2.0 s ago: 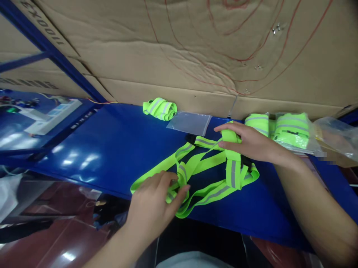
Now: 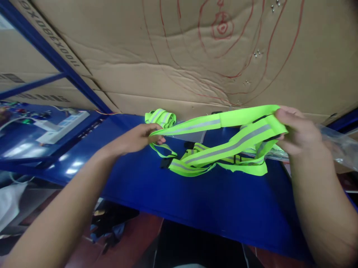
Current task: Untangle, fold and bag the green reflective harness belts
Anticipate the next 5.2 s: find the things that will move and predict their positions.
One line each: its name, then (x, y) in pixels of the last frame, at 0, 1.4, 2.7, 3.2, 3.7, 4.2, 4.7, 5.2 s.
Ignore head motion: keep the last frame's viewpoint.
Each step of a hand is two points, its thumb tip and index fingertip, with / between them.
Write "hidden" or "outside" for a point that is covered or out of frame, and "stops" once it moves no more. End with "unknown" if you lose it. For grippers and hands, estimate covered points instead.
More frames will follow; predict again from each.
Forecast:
green reflective harness belt: (215, 145) (191, 145) (176, 156) (191, 165) (199, 167) (195, 164) (199, 165) (204, 161)
left hand: (166, 139)/(164, 139) (101, 158)/(89, 149) (95, 176)/(94, 169) (108, 189)/(97, 172) (107, 198)/(107, 182) (135, 174)/(135, 155) (189, 140)/(188, 134) (183, 144)/(180, 136)
right hand: (266, 112)/(266, 123) (249, 125)/(244, 120) (167, 183)/(161, 168) (177, 171)/(178, 168) (146, 165)/(146, 153) (187, 146)/(184, 137) (194, 138)/(188, 130) (208, 127)/(205, 123)

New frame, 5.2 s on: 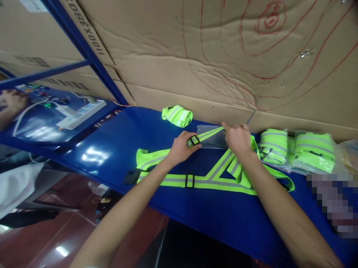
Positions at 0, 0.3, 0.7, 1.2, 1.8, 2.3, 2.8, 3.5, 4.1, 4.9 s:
left hand: (200, 145)/(198, 136) (199, 149)/(198, 139) (198, 152)/(198, 141) (193, 155)/(192, 137) (145, 164)/(143, 161) (131, 176)/(132, 172) (136, 166)/(138, 162) (141, 169)/(140, 164) (143, 178)/(149, 171) (135, 173)/(141, 165)
right hand: (228, 130)/(223, 125) (224, 141)/(217, 129) (200, 150)/(197, 142) (210, 151)/(207, 142) (215, 143)/(208, 140) (230, 135)/(220, 125) (218, 149)/(214, 135) (154, 171)/(157, 165) (155, 157)/(159, 162) (214, 143)/(209, 136)

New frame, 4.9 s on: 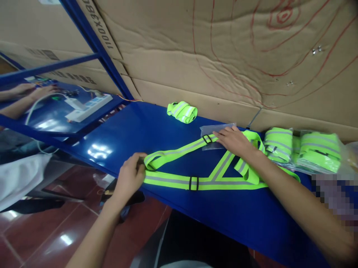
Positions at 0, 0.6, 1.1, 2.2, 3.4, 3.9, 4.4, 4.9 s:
green reflective harness belt: (224, 164) (224, 165) (224, 163) (228, 165) (223, 167) (223, 162) (217, 168) (221, 167)
left hand: (140, 165)/(146, 158) (147, 154)/(153, 154) (221, 142)/(215, 137) (163, 162)/(163, 156) (159, 169)/(157, 152) (156, 170)/(154, 156) (151, 172)/(148, 155) (152, 172)/(148, 156)
right hand: (218, 140)/(214, 132) (226, 144)/(219, 134) (221, 139)/(219, 140) (210, 142)/(204, 136) (187, 159)/(184, 141) (154, 158)/(154, 153) (198, 152)/(194, 140) (213, 138)/(209, 135)

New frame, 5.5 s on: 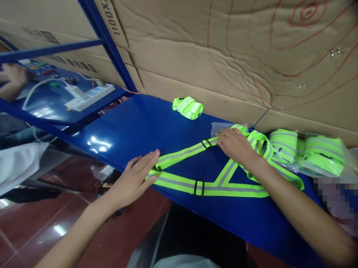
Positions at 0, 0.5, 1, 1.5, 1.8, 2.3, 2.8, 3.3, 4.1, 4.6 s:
green reflective harness belt: (228, 171) (229, 169) (226, 167) (227, 169) (229, 169) (222, 168) (219, 164) (227, 162) (215, 164) (220, 158)
left hand: (156, 175)/(160, 153) (185, 157)/(185, 140) (207, 149)/(204, 142) (191, 158)/(189, 144) (165, 162)/(166, 155) (154, 165)/(153, 159) (149, 157)/(151, 164) (146, 159)/(152, 148) (169, 165)/(176, 148) (182, 172)/(189, 155)
right hand: (216, 142)/(216, 137) (213, 145)/(210, 136) (215, 145)/(213, 146) (217, 145)/(216, 147) (199, 155)/(194, 141) (204, 152)/(202, 139) (223, 133)/(214, 128) (195, 191)/(194, 169) (251, 186)/(239, 169) (284, 169)/(294, 165)

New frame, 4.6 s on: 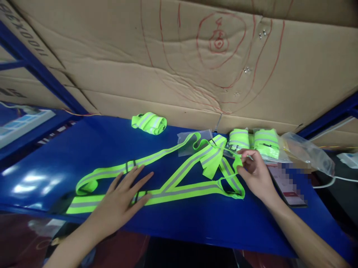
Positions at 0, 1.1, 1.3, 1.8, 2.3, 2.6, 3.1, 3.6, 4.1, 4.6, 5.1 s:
green reflective harness belt: (183, 170) (186, 178) (187, 178) (188, 181) (188, 175) (187, 175) (185, 171) (187, 173) (184, 176) (186, 171) (186, 169)
left hand: (148, 196)/(154, 174) (182, 152)/(188, 146) (181, 153)/(190, 146) (192, 152)/(188, 145) (185, 146)/(185, 141) (185, 147)/(186, 143) (185, 146)/(186, 144) (190, 151)/(187, 143) (190, 152)/(189, 149) (183, 145)/(184, 143) (179, 141)/(178, 141)
right hand: (237, 166)/(242, 160) (233, 178)/(226, 166) (240, 180)/(228, 167) (250, 182)/(252, 174) (236, 175)/(233, 160) (199, 213)/(187, 212) (209, 177)/(206, 173) (210, 179)/(205, 173) (207, 178)/(205, 174) (213, 178)/(207, 174) (214, 176)/(206, 173)

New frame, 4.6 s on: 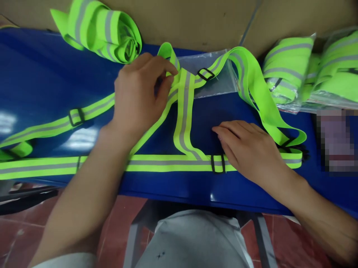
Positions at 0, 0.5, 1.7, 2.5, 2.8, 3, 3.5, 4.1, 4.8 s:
green reflective harness belt: (182, 127) (181, 124) (182, 131) (168, 123) (182, 113) (178, 115) (169, 120) (169, 109) (182, 102)
left hand: (171, 79)/(175, 75) (153, 61)/(156, 68) (191, 108)/(191, 93) (152, 89)/(149, 75) (142, 87)/(147, 92) (130, 91)/(137, 85) (12, 143)/(5, 119) (130, 54)/(142, 58) outside

